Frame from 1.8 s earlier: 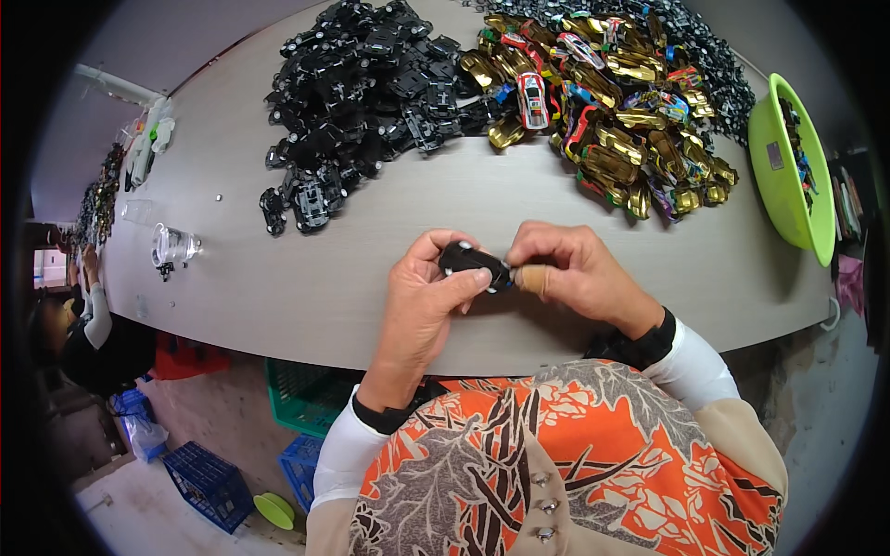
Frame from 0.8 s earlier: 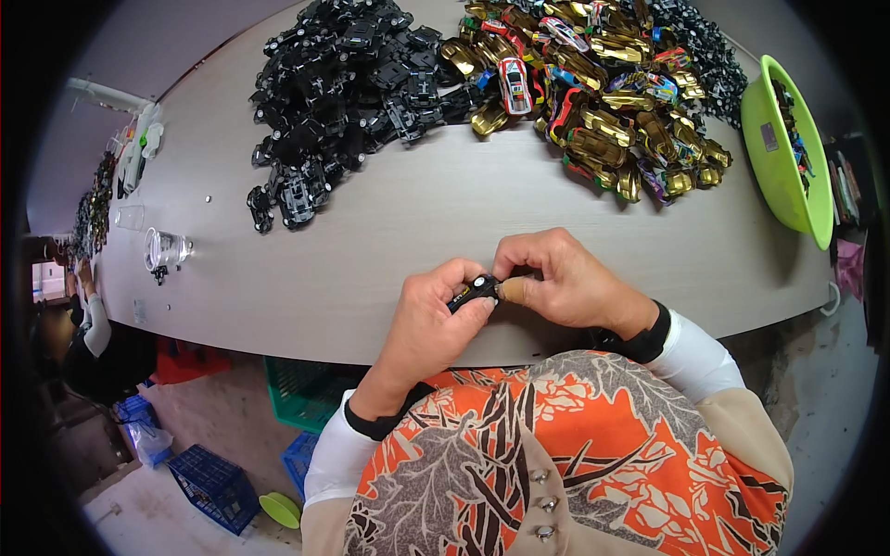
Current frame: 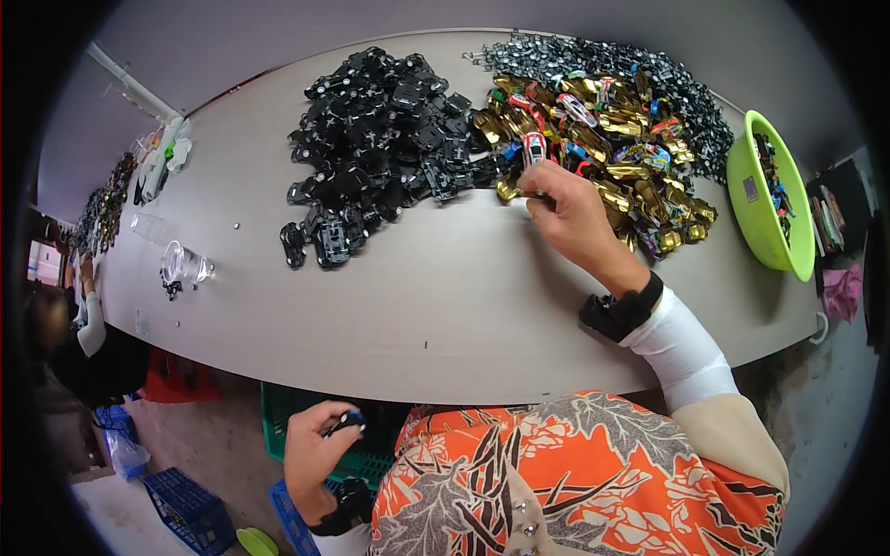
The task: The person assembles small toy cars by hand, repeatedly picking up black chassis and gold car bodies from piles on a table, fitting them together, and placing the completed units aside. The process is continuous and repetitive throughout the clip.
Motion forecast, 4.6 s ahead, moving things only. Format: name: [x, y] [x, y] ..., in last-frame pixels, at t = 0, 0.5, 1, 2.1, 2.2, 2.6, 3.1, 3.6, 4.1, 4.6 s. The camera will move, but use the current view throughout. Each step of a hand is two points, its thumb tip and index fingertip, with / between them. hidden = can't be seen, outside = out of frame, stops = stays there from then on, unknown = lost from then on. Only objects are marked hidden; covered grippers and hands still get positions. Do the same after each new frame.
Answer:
small metal hand tool: [540, 197] [531, 242] [574, 247] [536, 287] [538, 283] [535, 289] [544, 281] [544, 284] [560, 275] [558, 283]
yellow and red car body with gold inside: [510, 188] [503, 251] [535, 243] [510, 285] [515, 279] [510, 285] [521, 281] [519, 283] [538, 271] [531, 271]
black car chassis: hidden hidden hidden [483, 287] [493, 285] [501, 297] [507, 300] [503, 302] [500, 298] [498, 287]
left hand: [354, 432]/[353, 415] [422, 264]/[421, 243] [448, 175]/[444, 143] [503, 309]/[489, 274] [510, 304]/[497, 264] [505, 303]/[503, 272] [504, 299]/[507, 270] [489, 280]/[490, 288] [497, 301]/[487, 275] [491, 290]/[484, 250]
right hand: [537, 201]/[529, 191] [527, 253]/[526, 239] [571, 248]/[568, 238] [525, 304]/[515, 279] [528, 299]/[519, 272] [519, 303]/[518, 277] [529, 293]/[526, 265] [528, 299]/[527, 267] [543, 290]/[543, 254] [536, 293]/[543, 259]

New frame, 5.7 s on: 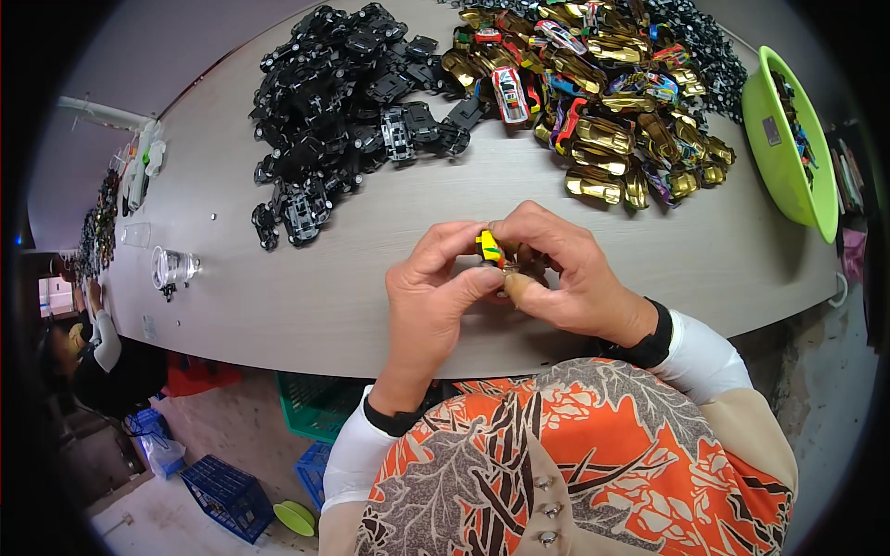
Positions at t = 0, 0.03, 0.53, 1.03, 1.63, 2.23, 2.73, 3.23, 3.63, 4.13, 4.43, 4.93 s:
small metal hand tool: [526, 264] [526, 264] [534, 261] [526, 274] [519, 268] [527, 266] [521, 296] [507, 276] [549, 138] [548, 165] [548, 184] [546, 217]
yellow and red car body with gold inside: [491, 249] [492, 249] [499, 251] [495, 272] [477, 262] [474, 273] [478, 310] [469, 302] [340, 399] hidden hidden hidden
black car chassis: [488, 264] [489, 264] [487, 264] [486, 284] [477, 274] [475, 289] [487, 312] [464, 311] [339, 405] hidden hidden hidden
white and red car body: [510, 95] [510, 95] [510, 95] [510, 95] [510, 95] [510, 95] [510, 95] [510, 95] [510, 95] [514, 104] [526, 207] [511, 211]
black car chassis: [398, 135] [398, 135] [398, 135] [398, 135] [398, 135] [398, 135] [398, 135] [398, 135] [398, 135] [398, 135] [420, 167] [467, 237]
left hand: [498, 277]/[488, 225] [499, 276]/[490, 225] [490, 274]/[493, 239] [500, 289]/[504, 276] [482, 272]/[484, 247] [487, 290]/[486, 270] [501, 322]/[501, 306] [473, 320]/[477, 299] [348, 407]/[344, 394] [418, 188]/[415, 167] [437, 133]/[432, 119] [448, 228]/[466, 210]
right hand: [512, 276]/[491, 242] [511, 276]/[491, 242] [512, 276]/[503, 250] [529, 280]/[530, 281] [515, 273]/[505, 261] [527, 276]/[526, 272] [514, 308]/[512, 300] [505, 289]/[497, 283] [539, 136]/[542, 126] [535, 119]/[524, 90] [544, 219]/[532, 197] [525, 243]/[522, 212]

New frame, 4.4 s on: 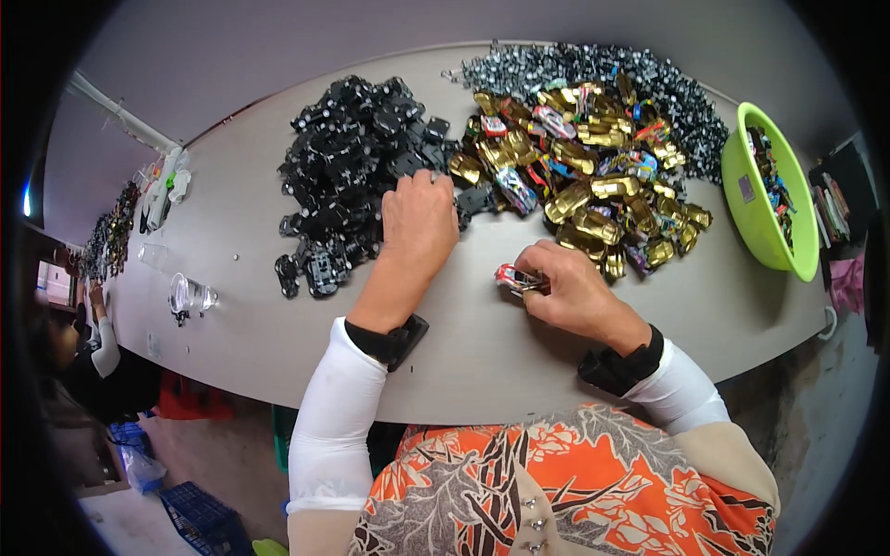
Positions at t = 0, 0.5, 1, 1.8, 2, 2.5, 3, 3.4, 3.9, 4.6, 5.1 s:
small metal hand tool: [536, 258] [533, 288] [518, 313] [536, 314] [535, 315] [523, 330] [528, 328] [524, 331] [524, 340] [516, 330] [517, 326]
white and red car body: [517, 278] [504, 283] [494, 304] [516, 303] [511, 302] [495, 317] [504, 320] [499, 329] [486, 339] [473, 319] [474, 324]
black car chassis: [429, 239] [467, 303] [479, 310] [475, 314] [478, 316] [485, 318] [496, 324] [489, 342] [487, 348] [473, 329] [474, 339]
left hand: [444, 209]/[440, 196] [451, 294]/[466, 280] [488, 333]/[480, 287] [472, 324]/[473, 288] [478, 327]/[478, 290] [493, 343]/[487, 293] [507, 340]/[506, 287] [494, 345]/[497, 311] [505, 357]/[501, 341] [477, 335]/[473, 311] [485, 338]/[491, 321]
right hand: [534, 288]/[524, 269] [515, 309]/[513, 283] [500, 331]/[499, 300] [515, 328]/[517, 287] [511, 324]/[515, 288] [512, 337]/[493, 300] [513, 335]/[504, 305] [506, 343]/[506, 322] [523, 348]/[523, 342] [510, 335]/[502, 324] [522, 332]/[521, 328]

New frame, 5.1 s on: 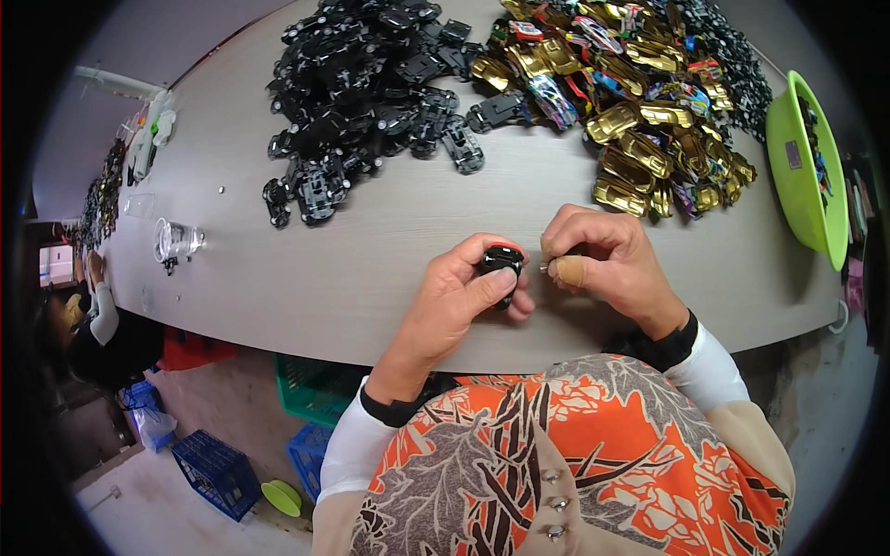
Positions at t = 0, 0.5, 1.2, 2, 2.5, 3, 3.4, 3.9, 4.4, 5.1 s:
small metal hand tool: [553, 261] [549, 284] hidden hidden hidden hidden hidden hidden [600, 232] [580, 244]
white and red car body: [503, 256] [512, 281] [349, 388] hidden hidden hidden hidden hidden hidden hidden
black car chassis: [501, 274] [506, 292] [347, 395] hidden hidden hidden hidden hidden hidden hidden
blue, white and purple car body with gold inside: [552, 101] [552, 101] [551, 97] [580, 168] [587, 221] [579, 223] [586, 227] [589, 232] [578, 220] [556, 221]
black car chassis: [463, 146] [463, 146] [463, 146] [481, 164] [531, 214] [528, 211] [537, 222] [536, 232] [533, 219] [541, 221]
left hand: [515, 274]/[520, 253] [525, 301]/[526, 283] [357, 402]/[356, 383] [459, 175]/[481, 148] [525, 205]/[538, 173] [527, 203]/[527, 183] [528, 221]/[534, 194] [534, 240]/[538, 192] [535, 227]/[536, 180] [551, 255]/[552, 194]
right hand: [559, 270]/[559, 265] [551, 293]/[548, 288] [567, 129]/[562, 110] [586, 185]/[575, 155] [593, 224]/[572, 194] [602, 218]/[560, 198] [608, 219]/[560, 201] [603, 226]/[562, 197] [575, 245]/[585, 184] [565, 252]/[560, 209]

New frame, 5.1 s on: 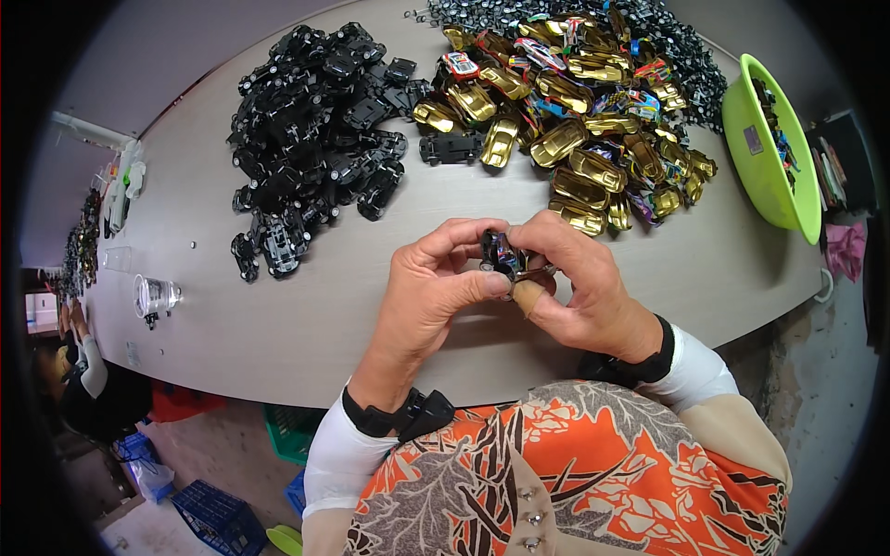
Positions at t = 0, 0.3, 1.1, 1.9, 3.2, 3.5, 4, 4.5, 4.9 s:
small metal hand tool: [534, 272] [539, 272] [548, 264] [534, 277] [523, 303] [486, 336] [513, 282] [536, 232] [531, 240]
blue, white and purple car body with gold inside: [506, 254] [511, 256] [514, 259] [496, 279] [484, 310] [450, 346] hidden hidden hidden
black car chassis: [492, 256] [499, 259] [506, 266] [496, 289] [487, 319] [452, 353] hidden hidden hidden
bright blue car body with gold inside: [501, 140] [501, 140] [501, 140] [501, 140] [501, 140] [501, 140] [501, 140] [501, 140] [483, 264]
black car chassis: [380, 192] [380, 192] [380, 192] [380, 192] [380, 192] [380, 192] [380, 192] [389, 209] [397, 224]
left hand: [507, 287]/[502, 227] [510, 292]/[507, 224] [508, 274]/[518, 226] [518, 303]/[510, 284] [502, 327]/[500, 312] [468, 362]/[465, 347] [329, 439]/[317, 418] [381, 209]/[374, 174] [401, 238]/[391, 213]
right hand: [521, 282]/[509, 242] [524, 283]/[516, 242] [517, 276]/[521, 245] [524, 290]/[529, 280] [511, 319]/[513, 309] [486, 355]/[479, 343] [492, 178]/[480, 170] [528, 234]/[526, 219] [499, 274]/[488, 250]

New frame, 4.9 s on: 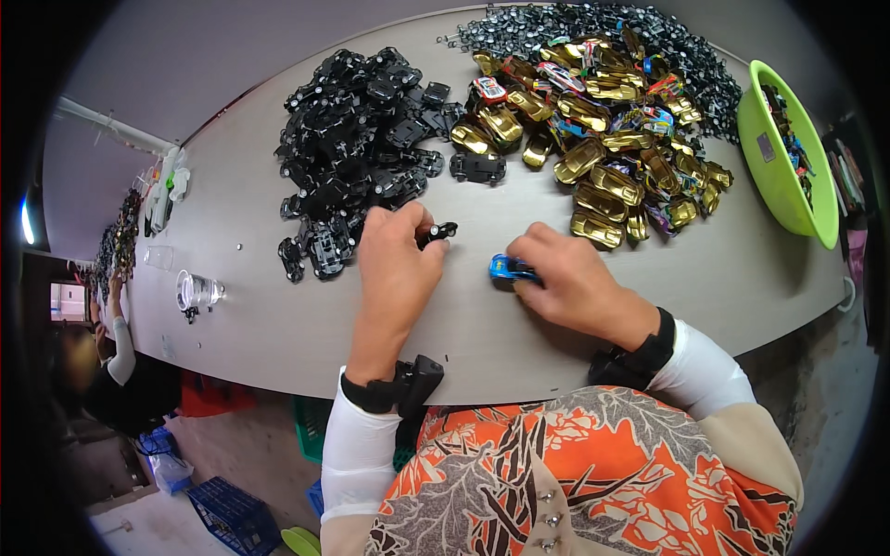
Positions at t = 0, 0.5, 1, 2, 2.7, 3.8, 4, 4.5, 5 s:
small metal hand tool: [555, 249] [547, 259] [564, 248] [553, 266] [553, 273] [549, 296] [548, 295] [545, 284] [557, 268]
bright blue car body with gold inside: [512, 270] [516, 251] [542, 246] [527, 249] [531, 254] [516, 292] [514, 296] [509, 294] [510, 286]
black car chassis: [435, 234] [504, 275] [492, 254] [512, 264] [521, 265] [513, 303] stops
left hand: [439, 247]/[430, 223] [501, 259]/[505, 234] [491, 265]/[490, 219] [512, 279]/[507, 229] [517, 278]/[524, 234] [533, 320]/[527, 297] [538, 318]/[532, 299] [514, 306]/[518, 274] [524, 295]/[528, 280]
right hand: [527, 281]/[516, 258] [528, 275]/[527, 256] [543, 263]/[544, 229] [533, 276]/[531, 221] [536, 278]/[535, 251] [548, 305]/[548, 298] [544, 303]/[545, 295] [543, 283]/[535, 274] [558, 273]/[552, 266]

